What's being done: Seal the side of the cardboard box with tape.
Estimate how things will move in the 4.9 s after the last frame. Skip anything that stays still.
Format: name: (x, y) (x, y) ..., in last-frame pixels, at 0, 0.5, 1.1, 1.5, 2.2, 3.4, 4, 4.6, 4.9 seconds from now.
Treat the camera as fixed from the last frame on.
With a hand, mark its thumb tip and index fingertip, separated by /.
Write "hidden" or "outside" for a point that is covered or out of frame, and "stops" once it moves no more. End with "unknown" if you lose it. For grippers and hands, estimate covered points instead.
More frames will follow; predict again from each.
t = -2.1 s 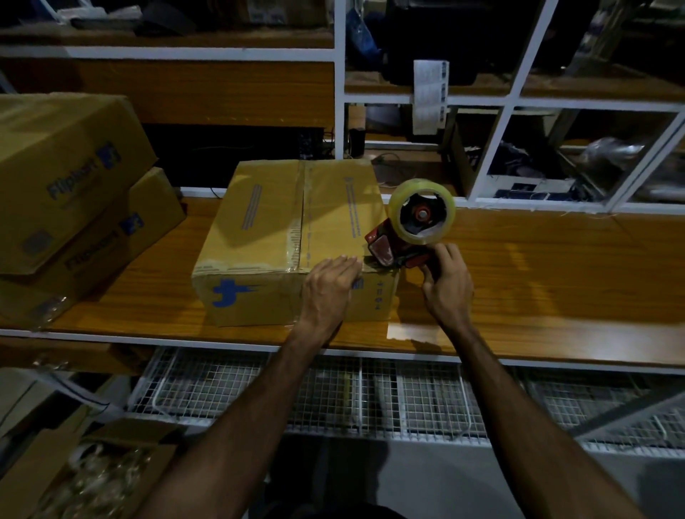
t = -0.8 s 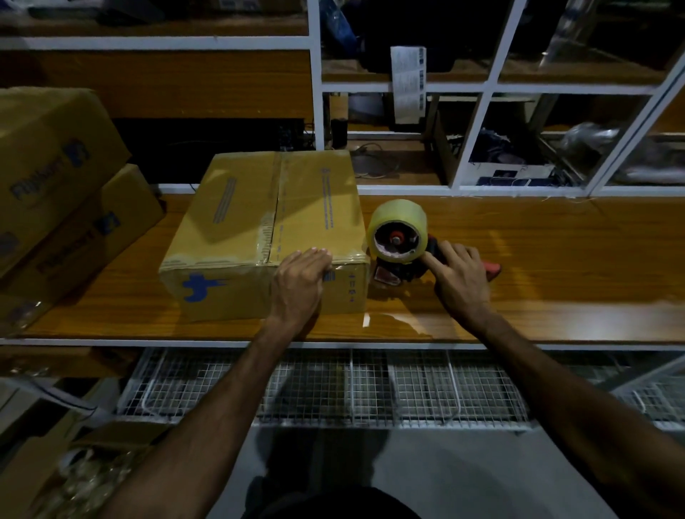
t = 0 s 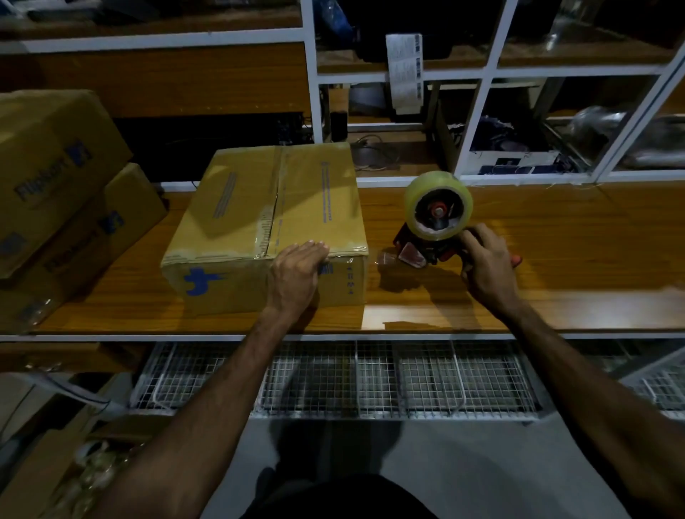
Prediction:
yellow cardboard box: (271, 225) (270, 225) (274, 220) (275, 217) (271, 218) (265, 220) (264, 221) (247, 219) (237, 221)
red tape dispenser with tape roll: (439, 227) (411, 243) (413, 250) stops
left hand: (314, 264)/(323, 248) (316, 261)/(322, 249) (318, 264)/(320, 245) (316, 263)/(320, 245) (313, 264)/(321, 244) (311, 271)/(317, 241) (156, 280)/(172, 245) (171, 271)/(171, 247) (175, 269)/(177, 245)
right hand: (468, 256)/(456, 238) (445, 268)/(431, 246) (420, 269)/(420, 253) (409, 267)/(418, 245) (337, 298)/(369, 264) (351, 261)/(355, 251) (325, 262)/(329, 255) (208, 242)/(214, 243) (192, 252)/(215, 253)

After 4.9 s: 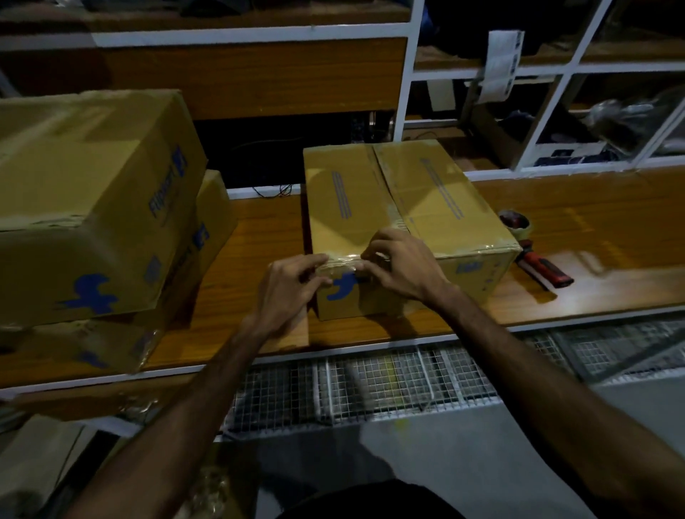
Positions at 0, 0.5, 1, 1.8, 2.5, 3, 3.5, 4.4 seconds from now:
yellow cardboard box: (400, 225) (395, 224) (396, 221) (404, 225) (418, 225) (414, 226) (410, 227) (406, 225)
left hand: (327, 280)/(324, 255) (324, 281)/(325, 267) (314, 275)/(315, 277) (312, 275)/(312, 279) (327, 261)/(322, 272) (316, 261)/(319, 263) (313, 268)/(304, 262) (353, 276)/(364, 248)
right hand: (358, 260)/(370, 260) (356, 271)/(369, 261) (355, 270)/(368, 261) (485, 258)/(491, 253) (509, 246)/(515, 234) (511, 247)/(490, 257) (507, 256)/(502, 238) (476, 268)/(466, 239)

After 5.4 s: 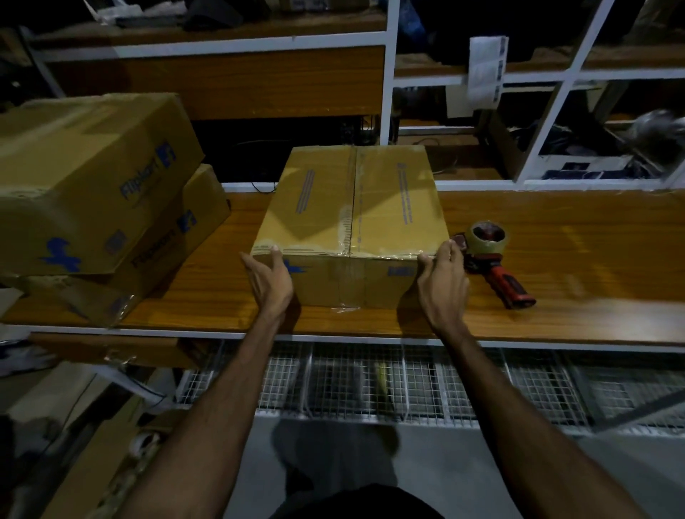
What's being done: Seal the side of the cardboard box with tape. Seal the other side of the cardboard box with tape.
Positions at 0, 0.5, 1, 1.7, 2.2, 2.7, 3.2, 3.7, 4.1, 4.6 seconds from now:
yellow cardboard box: (352, 226) (331, 230) (298, 237) (311, 246) (309, 246) (337, 238) (339, 234) (337, 237) (338, 235) (332, 235)
red tape dispenser with tape roll: (489, 260) (489, 260) (489, 260) (489, 260) (489, 260) (489, 260) (481, 253) (479, 251) (481, 229) (476, 182)
left hand: (275, 246)/(239, 254) (344, 256)/(290, 258) (267, 299)/(232, 284) (222, 238)/(189, 239) (247, 298)/(246, 281) (245, 261)/(248, 249) (372, 259)/(370, 250) (417, 252)/(410, 240) (434, 225)/(431, 231) (423, 196)/(429, 221)
right hand: (422, 255)/(446, 243) (394, 273)/(395, 268) (380, 206)/(381, 200) (347, 290)/(373, 284) (332, 266)/(336, 266) (403, 247)/(415, 259) (492, 272)/(492, 270) (481, 279)/(478, 254) (485, 252)/(487, 235) (469, 224)/(470, 204)

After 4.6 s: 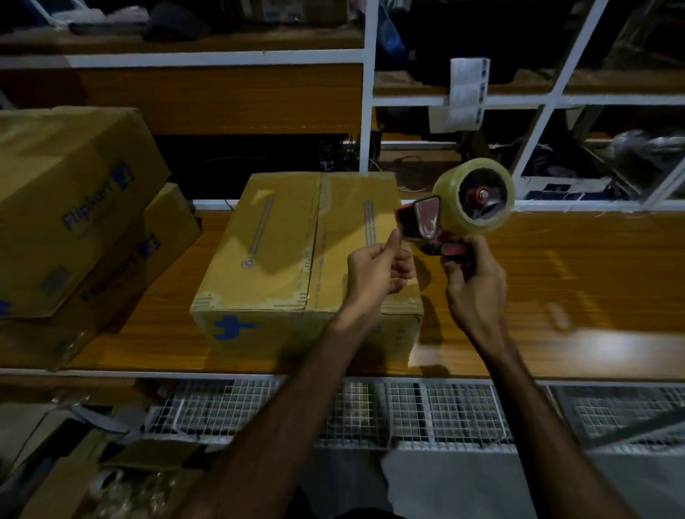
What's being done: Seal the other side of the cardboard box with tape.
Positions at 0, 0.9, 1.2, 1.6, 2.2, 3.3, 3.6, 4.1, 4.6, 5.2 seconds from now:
red tape dispenser with tape roll: (458, 216) (381, 191) (341, 194) (284, 218) (236, 242) (259, 261) (262, 260) stops
left hand: (401, 234)/(408, 260) (305, 281)/(317, 271) (268, 273)/(273, 278) (212, 276)/(216, 285) (170, 303)/(177, 303) (208, 323)/(210, 334) (211, 325)/(212, 336) (220, 355)/(217, 342) (199, 324)/(192, 321) (209, 334)/(189, 314)
right hand: (451, 263)/(452, 242) (371, 249)/(373, 221) (335, 256)/(334, 231) (286, 272)/(284, 255) (246, 283)/(249, 263) (274, 296)/(270, 267) (273, 296)/(274, 269) (273, 295)/(276, 270) stops

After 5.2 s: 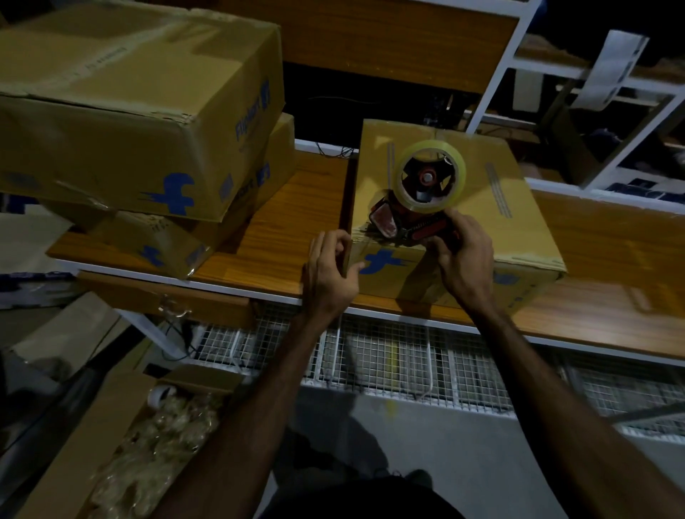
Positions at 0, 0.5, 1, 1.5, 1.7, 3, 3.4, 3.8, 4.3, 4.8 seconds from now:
yellow cardboard box: (447, 217) (450, 218) (454, 221) (465, 222) (466, 222) (464, 218) (469, 219) (473, 220) stops
red tape dispenser with tape roll: (420, 199) (417, 200) (528, 216) (605, 236) (604, 237) (635, 262) (601, 268) (600, 276) (585, 271) (583, 269)
left hand: (362, 263)/(350, 241) (358, 247)/(360, 231) (359, 248)/(359, 232) (363, 253)/(363, 235) (433, 262)/(441, 245) (520, 273)/(529, 260) stops
right hand: (432, 238)/(442, 210) (434, 237)/(444, 206) (544, 255)/(554, 229) (598, 274)/(605, 258) (595, 275)/(603, 257) (649, 300)/(658, 278) (633, 294)/(638, 262) (638, 297)/(631, 267) (588, 293)/(590, 282) (584, 281)/(593, 272)

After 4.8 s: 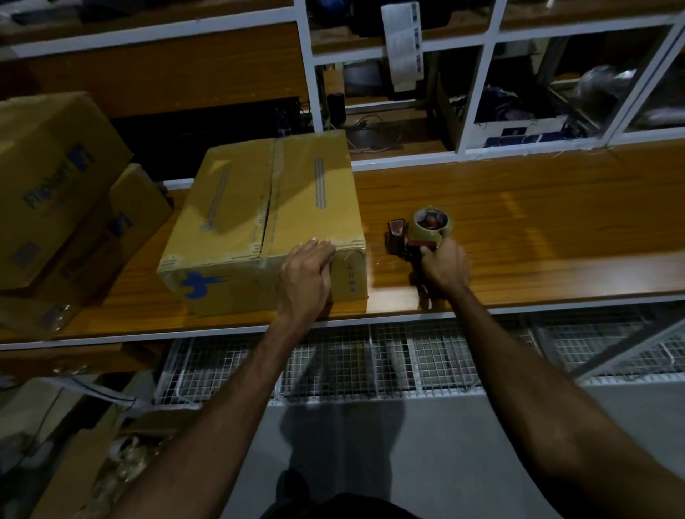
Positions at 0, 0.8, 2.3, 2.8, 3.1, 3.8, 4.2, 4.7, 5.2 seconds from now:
yellow cardboard box: (268, 219) (264, 222) (259, 223) (259, 223) (256, 224) (245, 223) (233, 223) stops
left hand: (326, 261)/(329, 244) (323, 262)/(330, 244) (318, 268)/(331, 244) (295, 265)/(310, 236) (179, 283)/(190, 243) (166, 282)/(165, 257) (173, 280)/(170, 263) (168, 279)/(168, 277) (175, 276)/(173, 265)
right hand: (422, 250)/(433, 238) (366, 256)/(365, 264) (350, 246)/(356, 245) (368, 264)/(359, 245) (354, 256)/(340, 244) (200, 253)/(198, 254) (189, 266)/(198, 261) (186, 271)/(200, 260) (197, 270)/(207, 262)

